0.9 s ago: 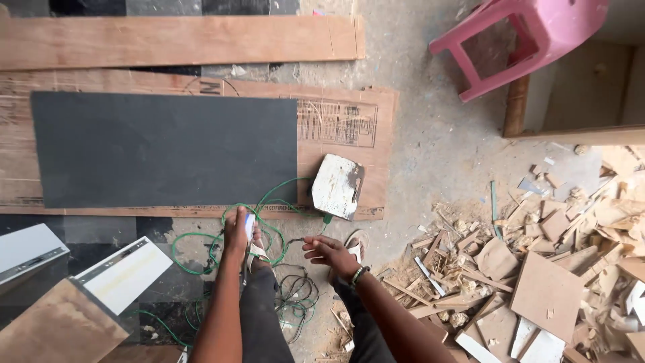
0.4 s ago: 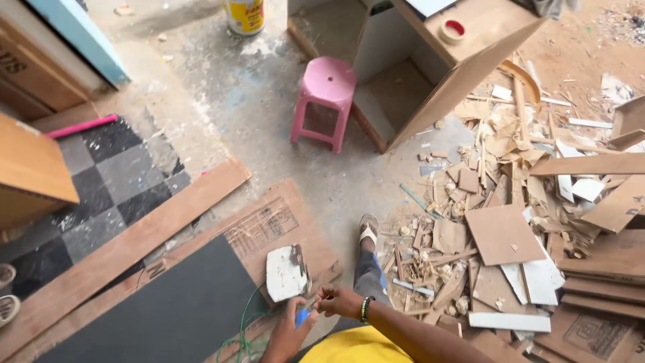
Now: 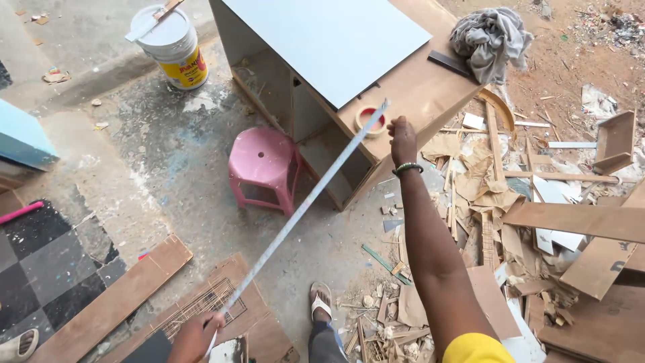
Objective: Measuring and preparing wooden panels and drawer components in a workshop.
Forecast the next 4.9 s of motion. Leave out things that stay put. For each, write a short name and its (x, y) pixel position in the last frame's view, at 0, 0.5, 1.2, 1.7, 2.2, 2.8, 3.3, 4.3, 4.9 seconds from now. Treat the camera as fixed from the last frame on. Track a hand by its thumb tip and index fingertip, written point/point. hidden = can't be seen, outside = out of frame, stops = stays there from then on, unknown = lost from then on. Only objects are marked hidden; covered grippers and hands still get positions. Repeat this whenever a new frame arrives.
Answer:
blue tape measure: (209, 343) (274, 144) (288, 168) outside outside outside outside outside outside
left hand: (220, 314)/(220, 323) (286, 129)/(278, 132) (292, 152)/(293, 161) outside outside outside outside outside outside
right hand: (398, 121)/(391, 125) (390, 113)/(400, 106) (394, 114)/(401, 109) (404, 111)/(409, 107) outside outside outside outside outside

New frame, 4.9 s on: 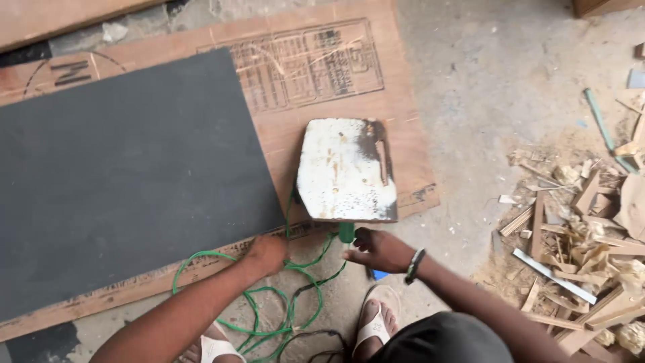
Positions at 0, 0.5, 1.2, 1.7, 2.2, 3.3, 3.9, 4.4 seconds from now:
green power saw with white base plate: (347, 171) (337, 177) (487, 288) (471, 298) (464, 291) (434, 272) stops
dark gray laminated panel: (126, 182) (126, 182) (126, 182) (126, 182) (126, 182) (62, 198) (75, 194) (170, 166)
green power cord: (270, 287) (255, 299) (318, 276) (305, 277) (278, 288) stops
left hand: (288, 260)/(281, 253) (301, 274)/(289, 255) (305, 302)/(307, 273) (297, 288)/(296, 264) (311, 259)/(310, 239) (210, 283)/(185, 241) (212, 277)/(183, 252) (191, 264)/(198, 194)
right hand: (349, 262)/(360, 245) (328, 222)/(332, 218) (453, 293)/(454, 291) (426, 315)/(432, 309) (413, 310)/(426, 303) (280, 196)/(285, 189) (291, 152)/(299, 162) (381, 162)/(387, 170)

